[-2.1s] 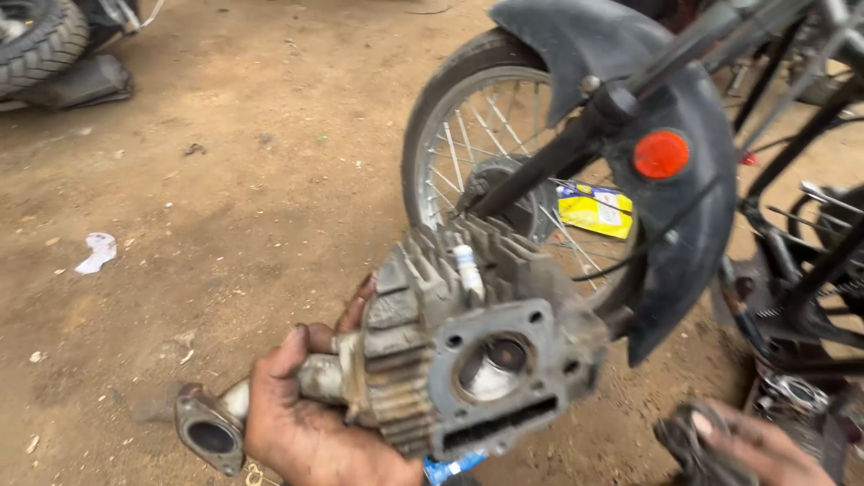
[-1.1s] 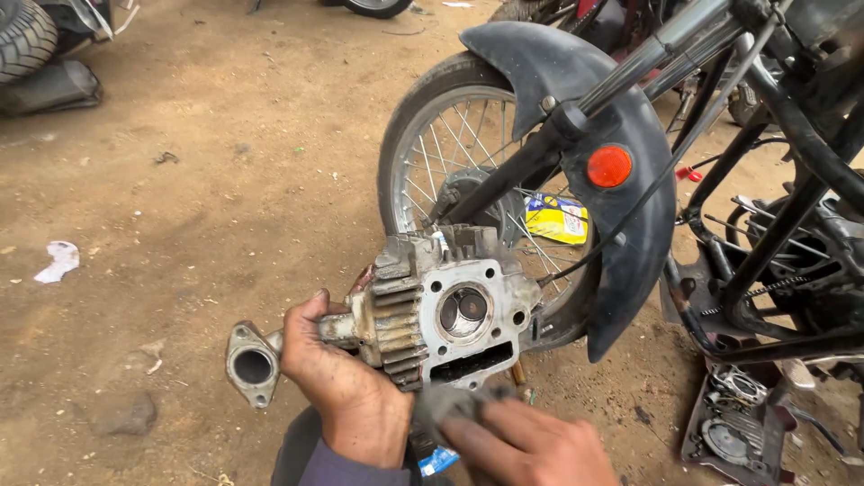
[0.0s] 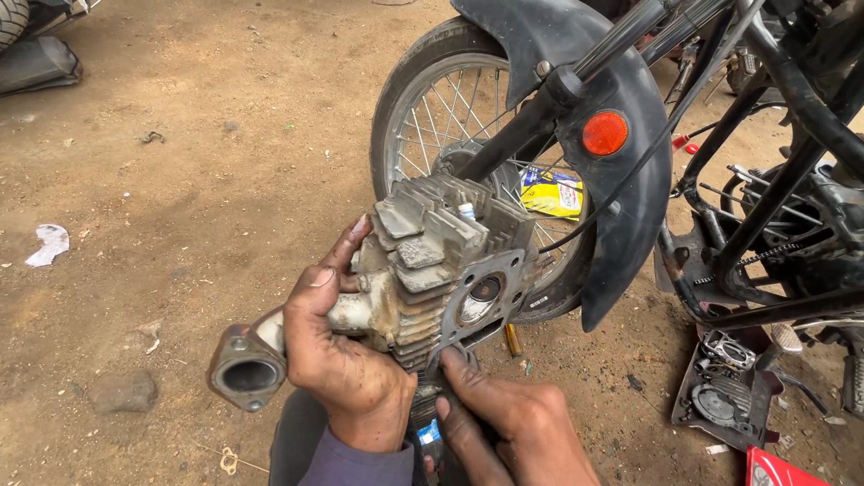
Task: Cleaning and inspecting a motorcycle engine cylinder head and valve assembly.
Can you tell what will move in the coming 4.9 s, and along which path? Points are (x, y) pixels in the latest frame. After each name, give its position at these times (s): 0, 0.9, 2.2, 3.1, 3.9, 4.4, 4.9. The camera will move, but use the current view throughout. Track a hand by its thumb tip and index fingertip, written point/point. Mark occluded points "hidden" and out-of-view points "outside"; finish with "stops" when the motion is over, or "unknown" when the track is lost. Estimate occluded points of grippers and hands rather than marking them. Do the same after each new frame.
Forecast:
finned metal cylinder head with intake pipe: (432, 277) (411, 274) (406, 268) (433, 279) (432, 282) (435, 285) (439, 285)
dark grey rag: (459, 432) (449, 427) (554, 435) (669, 429) (522, 399) (489, 355) (499, 330)
left hand: (313, 279)/(352, 244) (292, 281)/(330, 223) (287, 288)/(344, 244) (299, 282)/(329, 278) (299, 288)/(347, 236) (305, 287)/(356, 238) (328, 289)/(365, 257)
right hand: (459, 397)/(452, 347) (462, 412)/(426, 349) (589, 407)/(583, 412) (744, 390)/(726, 402) (523, 472)/(536, 385) (476, 396)/(481, 379) (449, 351)/(535, 242)

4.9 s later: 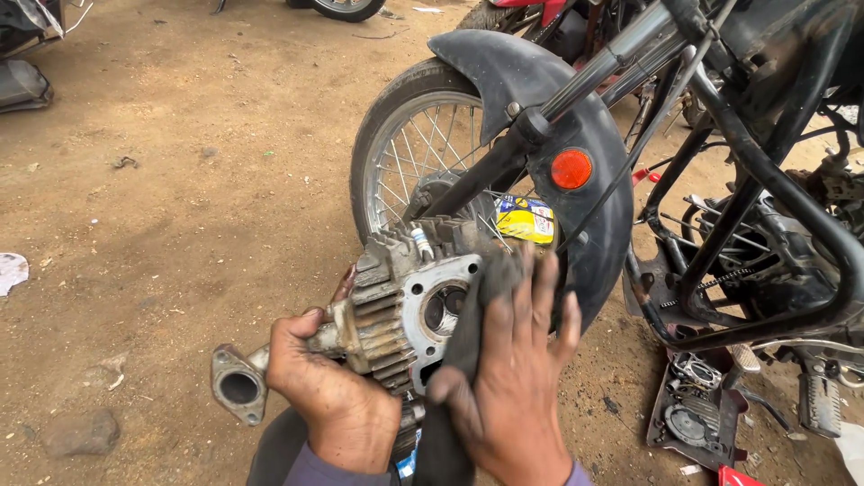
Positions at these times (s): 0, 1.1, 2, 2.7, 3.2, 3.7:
finned metal cylinder head with intake pipe: (412, 308) (406, 294) (409, 306) hidden hidden (452, 347)
dark grey rag: (466, 351) (365, 362) (558, 419) hidden hidden (576, 407)
left hand: (303, 313)/(341, 282) (277, 310)/(305, 298) (287, 308)/(320, 294) unknown
right hand: (418, 372)/(500, 267) (392, 392)/(398, 352) (605, 401)/(593, 373) unknown

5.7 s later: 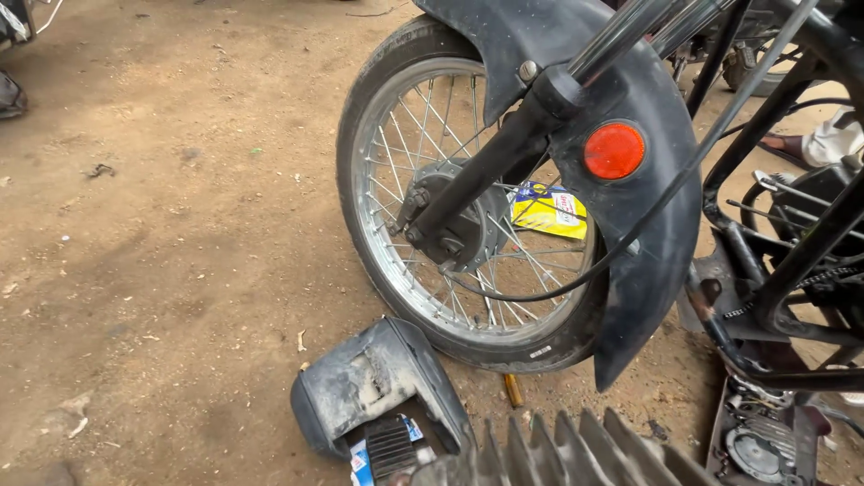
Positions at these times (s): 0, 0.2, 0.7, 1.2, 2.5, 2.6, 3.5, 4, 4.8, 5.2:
finned metal cylinder head with intake pipe: (560, 459) (594, 433) (672, 429) (550, 435) (459, 411) (451, 397) (424, 391) (385, 399) (578, 466) outside
dark grey rag: hidden hidden hidden hidden outside (596, 402) (543, 480) (362, 403) outside outside
left hand: (383, 421)/(406, 394) (385, 432)/(409, 402) (488, 469)/(506, 431) (330, 411)/(374, 412) (275, 426)/(330, 357) (279, 414)/(332, 349) (219, 433)/(261, 396) (218, 436)/(286, 368) outside (316, 369)/(365, 411)

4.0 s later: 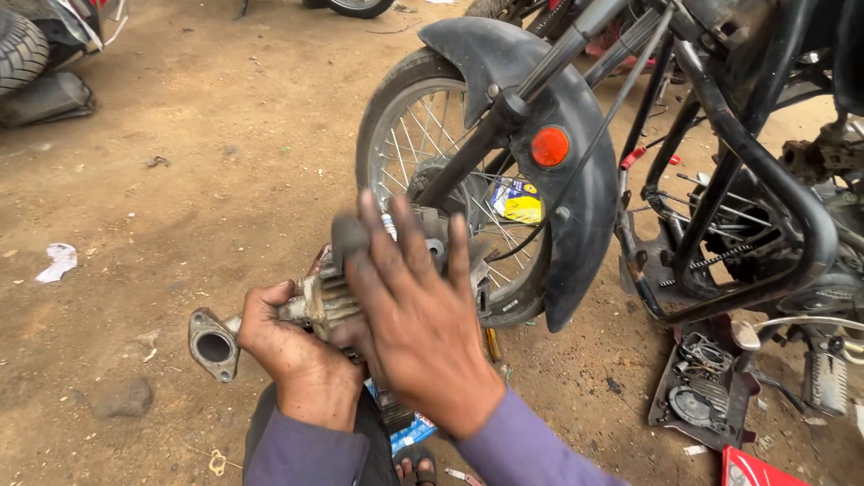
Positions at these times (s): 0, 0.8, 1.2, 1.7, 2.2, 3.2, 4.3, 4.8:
finned metal cylinder head with intake pipe: (371, 286) (465, 299) (421, 342) (392, 321) (389, 315) (385, 310) (411, 325) (394, 330)
dark grey rag: (351, 240) (451, 422) (551, 334) (452, 365) (508, 337) (544, 329) (531, 347) (417, 324)
left hand: (278, 287)/(315, 263) (368, 285)/(395, 273) (332, 251)/(357, 279) (304, 270)/(317, 295) (302, 270)/(315, 298) (289, 281)/(301, 296) (316, 285)/(332, 298) (323, 289)/(337, 303)
right hand: (338, 330)/(355, 246) (548, 312)/(482, 289) (491, 409)/(569, 331) (464, 388)/(446, 355) (505, 399)/(477, 344) (569, 330)/(546, 309) (544, 378)/(540, 301) (440, 445)/(407, 322)

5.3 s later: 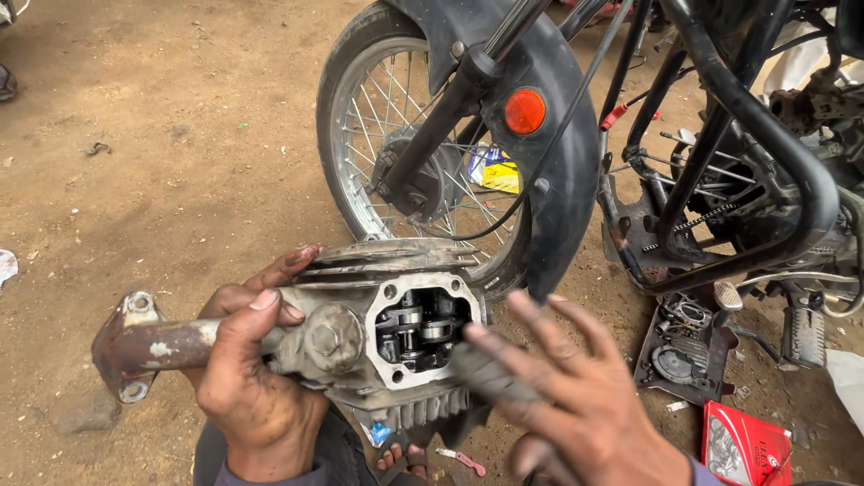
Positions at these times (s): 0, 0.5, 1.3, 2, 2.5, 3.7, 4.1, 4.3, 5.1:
finned metal cylinder head with intake pipe: (378, 335) (373, 331) (374, 312) (359, 247) (348, 245) (347, 269) (359, 289) stops
dark grey rag: (483, 382) (562, 364) (499, 331) (560, 360) stops
small pink-handled knife: (462, 460) (462, 460) (462, 460) (462, 460) hidden hidden (432, 293) (423, 284) (396, 252)
left hand: (256, 303)/(274, 313) (239, 302)/(260, 307) (269, 293)/(272, 299) (309, 226)/(299, 228) (299, 223)/(285, 226) (300, 254)/(290, 258) (318, 284)/(313, 273) (318, 284)/(319, 272) (320, 286)/(320, 279)
right hand: (500, 465)/(459, 386) (566, 356)/(571, 319) (512, 314)/(515, 271) (488, 425)/(496, 416) (485, 432)/(489, 421) (580, 425)/(584, 432) (445, 298)/(444, 302) (407, 266)/(404, 260) (397, 261)/(390, 257)

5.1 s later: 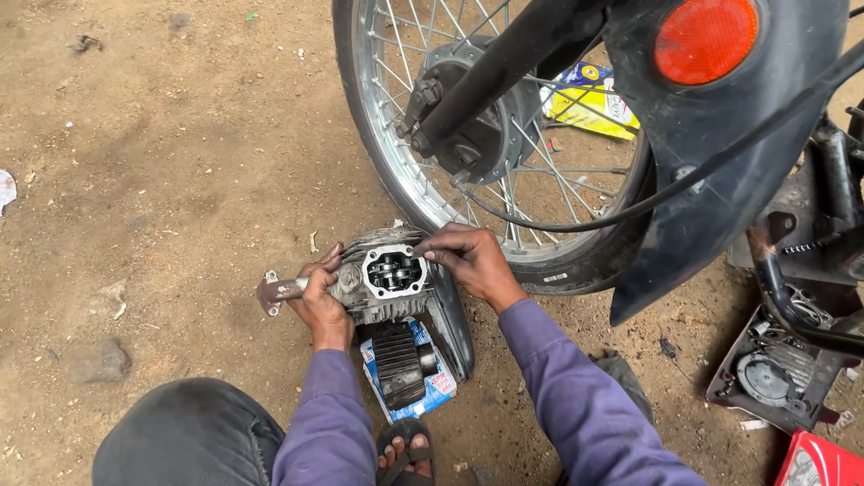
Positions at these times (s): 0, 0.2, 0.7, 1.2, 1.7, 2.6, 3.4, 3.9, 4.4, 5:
small pink-handled knife: (424, 252) (417, 252) (423, 254) (429, 257) (430, 257) (449, 280) (452, 294) (454, 302) (455, 299) (432, 292)
right hand: (425, 257)/(416, 252) (421, 253)/(411, 247) (426, 256)/(416, 250) (430, 261)/(422, 253) (431, 264)/(425, 252) (432, 259)/(427, 247) (432, 266)/(429, 254) (433, 272)/(428, 262) (434, 275)/(428, 267) (432, 250)/(434, 247)

